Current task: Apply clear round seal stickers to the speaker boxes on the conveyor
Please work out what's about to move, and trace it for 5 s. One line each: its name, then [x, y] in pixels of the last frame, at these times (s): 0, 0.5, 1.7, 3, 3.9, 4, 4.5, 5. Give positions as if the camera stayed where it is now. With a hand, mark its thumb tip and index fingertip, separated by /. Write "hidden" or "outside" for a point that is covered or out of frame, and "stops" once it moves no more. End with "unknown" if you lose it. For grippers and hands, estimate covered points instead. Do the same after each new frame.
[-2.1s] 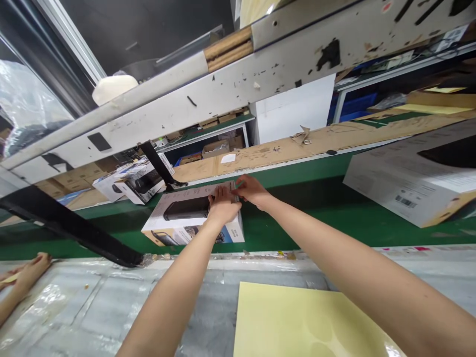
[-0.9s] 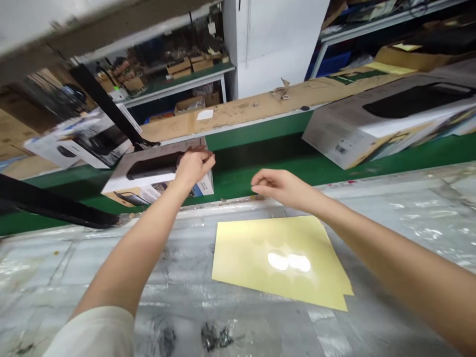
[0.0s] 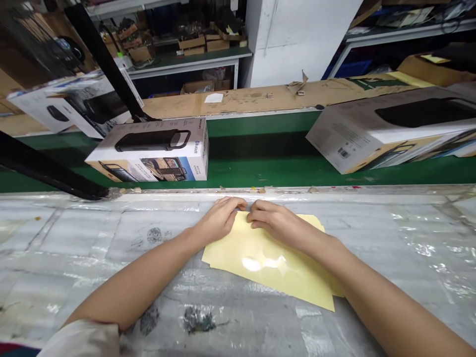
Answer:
white speaker box: [390, 127] [390, 127] [397, 121] [309, 140] [299, 145] stops
yellow sticker backing sheets: [269, 256] [259, 254] [266, 248] [266, 248] [266, 248] [266, 248] [268, 255] [267, 256]
clear round seal sticker: [246, 215] [249, 215] outside [308, 142] hidden hidden hidden hidden
left hand: [234, 213]/[246, 210] [235, 212]/[247, 210] [370, 147]/[392, 119] [291, 152]/[296, 137] [284, 155]/[293, 136] [281, 158]/[289, 139] [247, 231]/[253, 229] [245, 231]/[252, 229]
right hand: [254, 220]/[250, 227] [253, 225]/[249, 229] outside [315, 144]/[306, 138] [299, 206]/[291, 211] [283, 241]/[272, 247] [270, 248]/[266, 255] [268, 249]/[258, 246]

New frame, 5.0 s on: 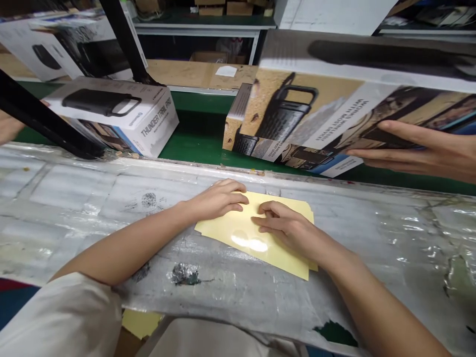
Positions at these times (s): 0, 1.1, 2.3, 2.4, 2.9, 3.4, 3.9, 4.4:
white speaker box: [242, 124] [242, 124] [271, 121] [268, 120] [267, 121] [266, 122] [238, 123] [238, 123]
yellow sticker backing sheets: [257, 232] [260, 236] [253, 192] [253, 192] [253, 192] [253, 192] [261, 214] [257, 224]
clear round seal sticker: [258, 215] [259, 207] [217, 83] [213, 88] [215, 94] hidden hidden hidden
left hand: [241, 206]/[248, 206] [243, 210]/[249, 208] [225, 110]/[228, 105] [223, 112]/[226, 108] [218, 110]/[222, 105] [213, 109]/[212, 101] [237, 133]/[236, 128] [233, 208]/[236, 214]
right hand: [261, 224]/[252, 221] [262, 210]/[257, 197] [216, 87]/[219, 84] [214, 91]/[215, 84] [219, 91]/[211, 91] [226, 97]/[210, 94] [262, 226]/[252, 226] [279, 232]/[270, 233]

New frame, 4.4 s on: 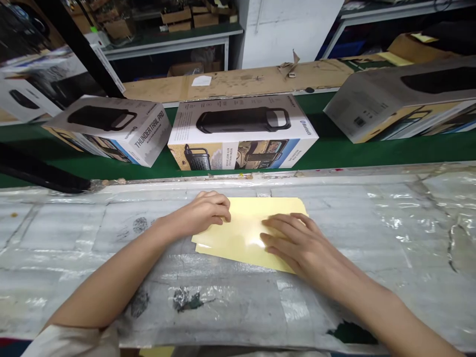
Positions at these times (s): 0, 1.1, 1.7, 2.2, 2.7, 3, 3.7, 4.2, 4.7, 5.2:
white speaker box: [243, 133] [243, 133] [243, 133] [243, 133] [243, 133] [243, 133] [243, 133] [199, 135] [207, 143] [202, 143]
yellow sticker backing sheets: [251, 231] [254, 230] [251, 230] [253, 230] [252, 228] [256, 230] [252, 234] [250, 221] stops
clear round seal sticker: hidden hidden [254, 227] [256, 224] [257, 225] [258, 226] [279, 253] [212, 86] [188, 93] [189, 102]
left hand: [224, 220]/[228, 225] [228, 223]/[236, 223] [228, 222]/[238, 223] [228, 223]/[237, 223] [228, 222]/[238, 223] [228, 223]/[238, 223] [223, 225]/[238, 224] [185, 104]/[190, 104] [182, 105]/[186, 111] [178, 106]/[183, 111]
right hand: [271, 238]/[264, 239] [247, 242]/[242, 251] [306, 233]/[289, 243] [326, 229]/[292, 230] unknown

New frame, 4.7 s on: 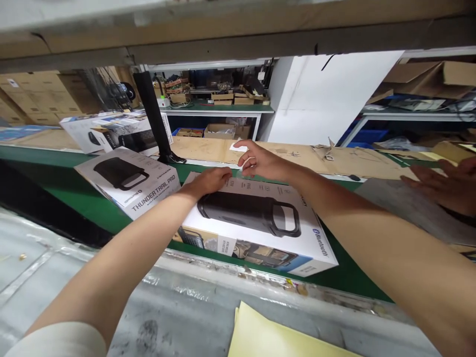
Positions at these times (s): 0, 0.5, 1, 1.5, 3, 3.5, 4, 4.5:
white speaker box: [249, 223] [244, 222] [236, 220] [232, 215] [213, 235] stops
clear round seal sticker: [239, 171] [236, 174] [234, 178] [324, 206] [290, 200] [278, 195] [269, 201] [262, 203]
left hand: [228, 175]/[229, 179] [224, 175]/[225, 178] [219, 173]/[222, 168] [240, 182]/[232, 184] [292, 204]/[288, 196] [273, 185]/[271, 188] [261, 191]/[270, 199] [253, 187]/[266, 198]
right hand: [242, 175]/[233, 148] [239, 177]/[231, 155] [237, 179]/[232, 152] [325, 207]/[325, 205] [291, 196]/[299, 185] [279, 197]/[296, 188] [262, 199]/[279, 194] [421, 233]/[442, 239]

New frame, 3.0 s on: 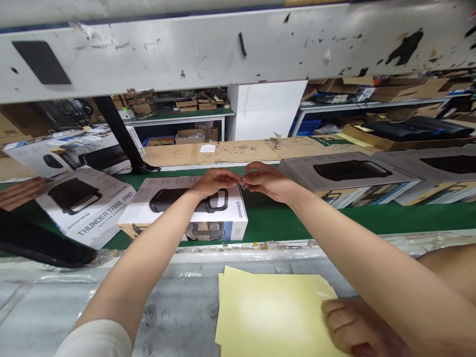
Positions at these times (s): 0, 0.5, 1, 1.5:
clear round seal sticker: [241, 183] [236, 182] [232, 189] [228, 192]
left hand: [240, 185]/[240, 181] [231, 175]/[232, 178] [225, 182]/[234, 188] [219, 180]/[231, 187]
right hand: [239, 180]/[246, 172] [236, 183]/[246, 174] [226, 188]/[236, 182] [321, 188]/[328, 188]

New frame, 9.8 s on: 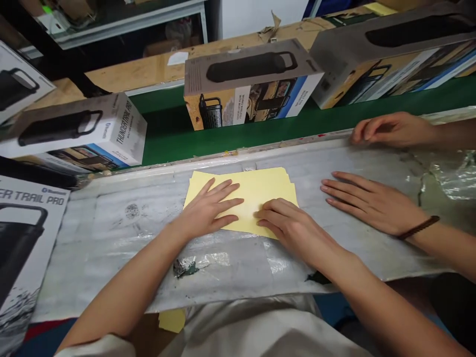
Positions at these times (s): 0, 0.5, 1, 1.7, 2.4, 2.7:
clear round seal sticker: hidden hidden hidden [307, 191] [293, 218] [294, 215]
right hand: [260, 219]/[255, 222] [268, 228]/[250, 226] [263, 228]/[254, 228] [318, 190]/[312, 190] [302, 221]/[294, 208] [312, 211]/[312, 202]

